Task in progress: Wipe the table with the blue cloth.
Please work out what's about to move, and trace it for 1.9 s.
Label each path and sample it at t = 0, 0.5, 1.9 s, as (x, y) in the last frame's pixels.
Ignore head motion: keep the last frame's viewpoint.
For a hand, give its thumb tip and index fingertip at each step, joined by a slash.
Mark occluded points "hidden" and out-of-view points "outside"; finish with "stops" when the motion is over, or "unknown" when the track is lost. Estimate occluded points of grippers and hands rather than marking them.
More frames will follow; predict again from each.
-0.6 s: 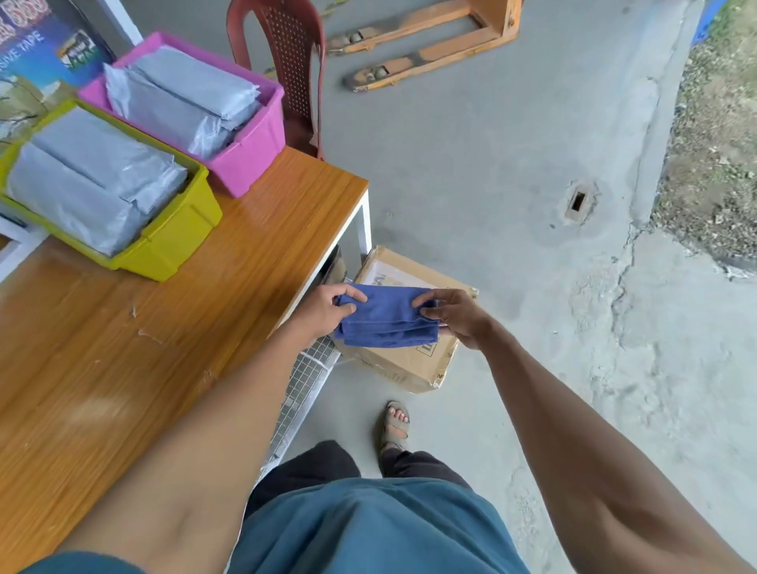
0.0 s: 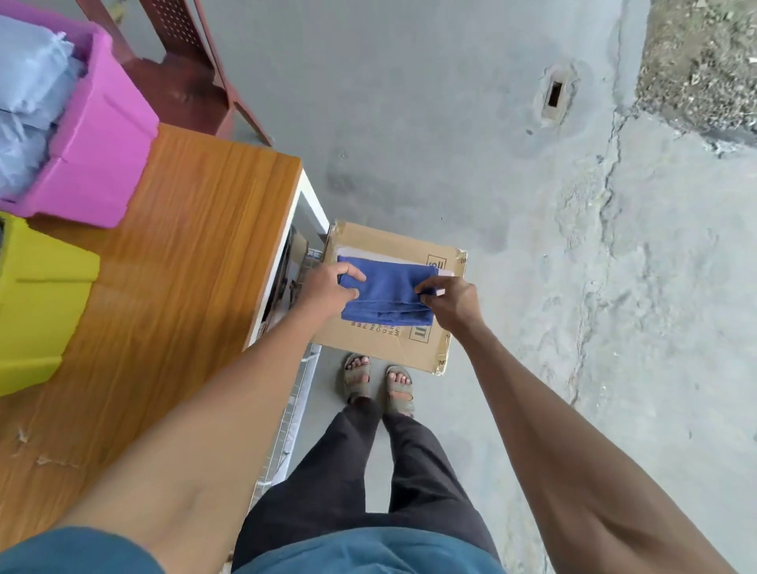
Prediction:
left hand: (353, 298)/(363, 285) (360, 282)/(368, 273) (352, 275)/(358, 261)
right hand: (431, 300)/(419, 293) (426, 294)/(416, 289) (430, 293)/(429, 281)

